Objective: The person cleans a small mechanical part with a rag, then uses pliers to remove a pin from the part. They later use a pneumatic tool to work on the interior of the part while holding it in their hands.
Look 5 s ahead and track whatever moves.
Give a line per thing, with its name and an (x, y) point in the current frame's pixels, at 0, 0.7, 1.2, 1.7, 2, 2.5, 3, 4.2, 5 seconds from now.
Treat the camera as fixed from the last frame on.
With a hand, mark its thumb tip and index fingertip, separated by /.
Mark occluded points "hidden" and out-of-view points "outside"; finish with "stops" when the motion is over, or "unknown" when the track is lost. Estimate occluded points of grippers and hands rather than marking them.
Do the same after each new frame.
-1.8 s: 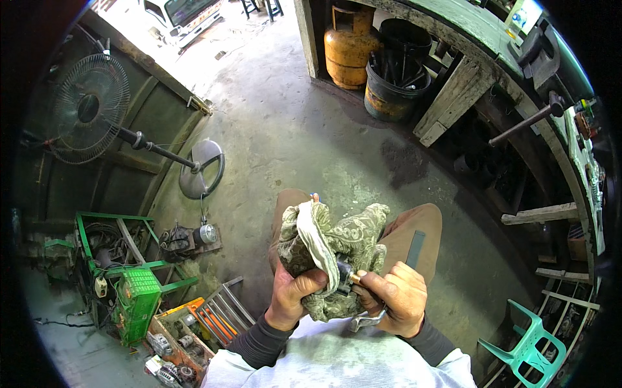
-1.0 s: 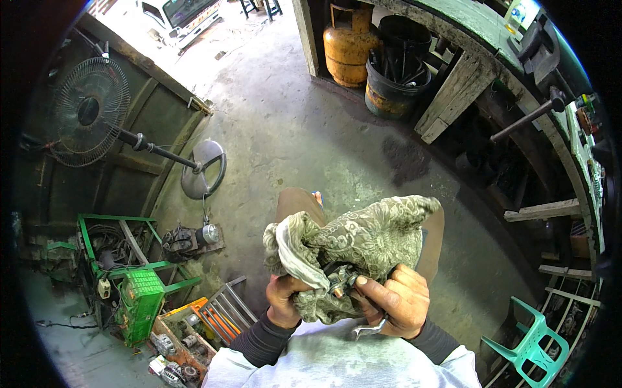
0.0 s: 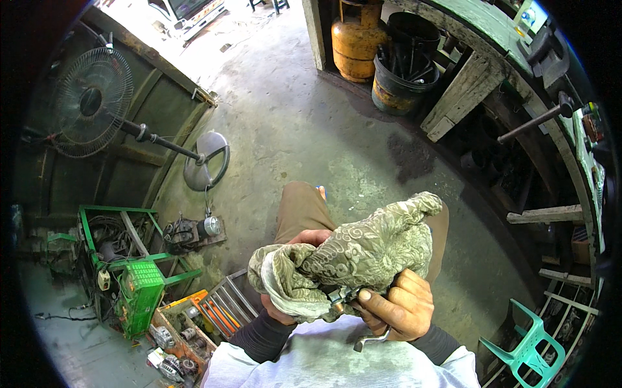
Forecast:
green patterned rag: (342, 254) (344, 254) (346, 251) (354, 244) (345, 245) (344, 252) (336, 251) (313, 249) (316, 232)
black solenoid cap with copper studs: (343, 296) (343, 292) (344, 288) (347, 280) (351, 275) (341, 264) (334, 255) hidden hidden
small silver wrench: (375, 337) (374, 337) (373, 335) (377, 327) (372, 303) (369, 272) (345, 257) hidden hidden
left hand: (266, 281)/(328, 234) (262, 277)/(323, 225) (272, 277)/(307, 244) (309, 279)/(322, 262) (329, 244)/(341, 230) (324, 232)/(340, 231) (314, 228)/(331, 230) (320, 229)/(321, 226) (318, 196)/(314, 204)
right hand: (358, 301)/(358, 292) (356, 303)/(359, 290) (357, 302)/(359, 286) (355, 297)/(362, 280) (350, 289)/(359, 270) (369, 283)/(367, 264) (342, 265)/(352, 256) (319, 237)/(326, 233) (315, 219)/(325, 214)

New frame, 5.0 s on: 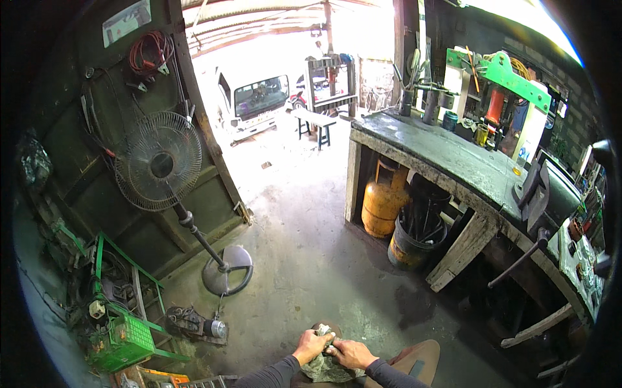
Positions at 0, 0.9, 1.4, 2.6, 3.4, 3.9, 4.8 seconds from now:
green patterned rag: (325, 361) (327, 361) (328, 358) (324, 362) hidden hidden (537, 170)
small silver wrench: hidden (332, 356) (332, 354) (335, 359) (474, 343) (585, 262) (588, 217)
left hand: (333, 334)/(327, 339) (326, 338)/(323, 344) (324, 336)/(323, 343) (327, 342)/(325, 342) (428, 275)/(425, 280) (475, 189)/(481, 203) (538, 145)/(532, 157)
right hand: (328, 351)/(336, 348) (325, 358)/(338, 359) (324, 355)/(337, 358) (330, 361)/(338, 362) (474, 340)/(470, 343) (586, 263)/(583, 262) (588, 218)/(585, 218)

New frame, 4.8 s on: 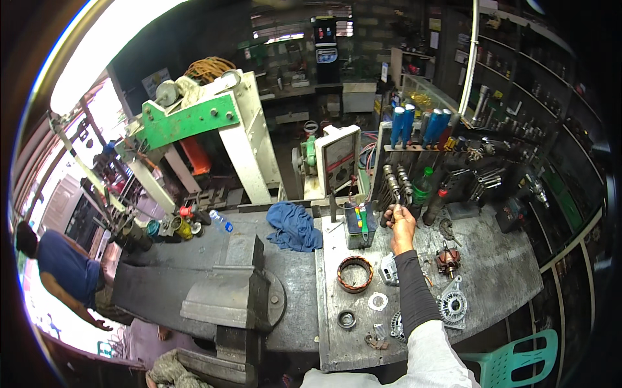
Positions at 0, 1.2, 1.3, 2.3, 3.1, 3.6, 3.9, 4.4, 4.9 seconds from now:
green patterned rag: (175, 372) outside outside (151, 322) (146, 301) (156, 295) (163, 297) (179, 296) (197, 290)
black solenoid cap with copper studs: hidden hidden hidden hidden hidden (128, 295) (134, 298) (139, 297) (139, 305)
left hand: (147, 379)/(160, 369) outside outside (111, 309)/(111, 308) (107, 279)/(113, 280) (118, 276)/(127, 276) (127, 278)/(136, 281) (144, 269)/(154, 272) (130, 293)/(147, 297)
right hand: (397, 206)/(390, 207) outside outside (121, 307)/(123, 311) (116, 290)/(119, 289) (126, 301)/(127, 286) (130, 309)/(134, 290) (134, 306)/(145, 290) (136, 316)/(141, 294)

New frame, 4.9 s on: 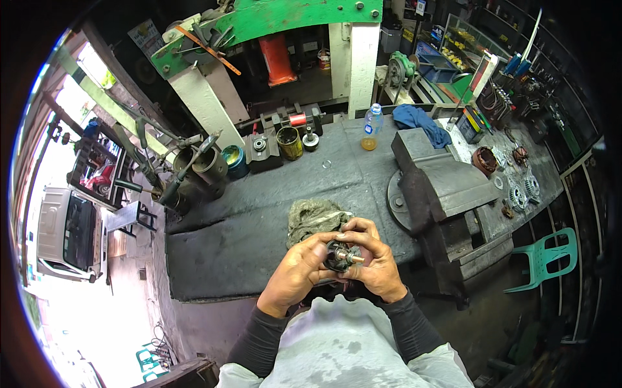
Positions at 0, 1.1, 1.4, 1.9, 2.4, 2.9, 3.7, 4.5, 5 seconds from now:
black solenoid cap with copper studs: (339, 256) (313, 325) (357, 361) outside (449, 387) outside outside hidden hidden
left hand: (321, 243)/(339, 238) (309, 344)/(308, 310) (346, 372)/(368, 355) outside outside outside outside outside outside
right hand: (335, 281)/(338, 234) (346, 339)/(362, 331) (358, 374)/(380, 352) outside/(409, 383) outside/(411, 384) outside outside unknown

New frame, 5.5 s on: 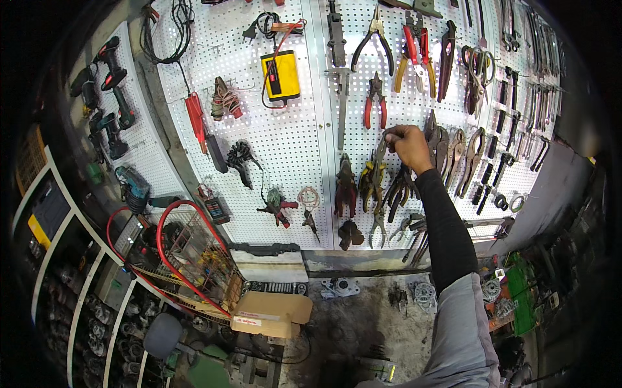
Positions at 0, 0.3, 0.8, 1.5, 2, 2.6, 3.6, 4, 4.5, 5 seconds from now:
yellow-handled long-nose pliers: (376, 167) (425, 121) outside hidden hidden hidden hidden hidden hidden hidden
left hand: outside outside/(247, 385) (290, 377)/(305, 373) unknown
right hand: (387, 137)/(386, 136) (454, 85)/(454, 71) outside unknown

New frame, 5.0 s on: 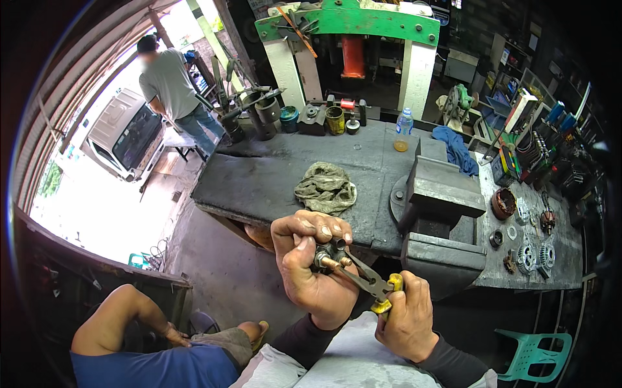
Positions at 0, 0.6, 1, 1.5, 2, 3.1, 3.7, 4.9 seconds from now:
black solenoid cap with copper studs: (330, 255) (328, 238) (324, 235) (326, 240) (328, 243) (369, 278) (373, 283) (367, 256)
yellow-handled long-nose pliers: (379, 288) (379, 272) (377, 268) (386, 269) (392, 305) (381, 327) (380, 328) (441, 296)
left hand: (305, 243)/(305, 231) (308, 223)/(305, 212) (304, 218)/(302, 209) (315, 220)/(334, 207) (312, 221)/(327, 221) (347, 256)/(366, 252) (355, 263)/(373, 259) (337, 220)/(375, 229)
right hand: (388, 303)/(391, 295) (393, 294)/(395, 281) (394, 291)/(393, 276) (404, 291)/(405, 280) (393, 339)/(368, 319) (387, 357)/(371, 364) (387, 359)/(364, 361) (428, 322)/(430, 306)

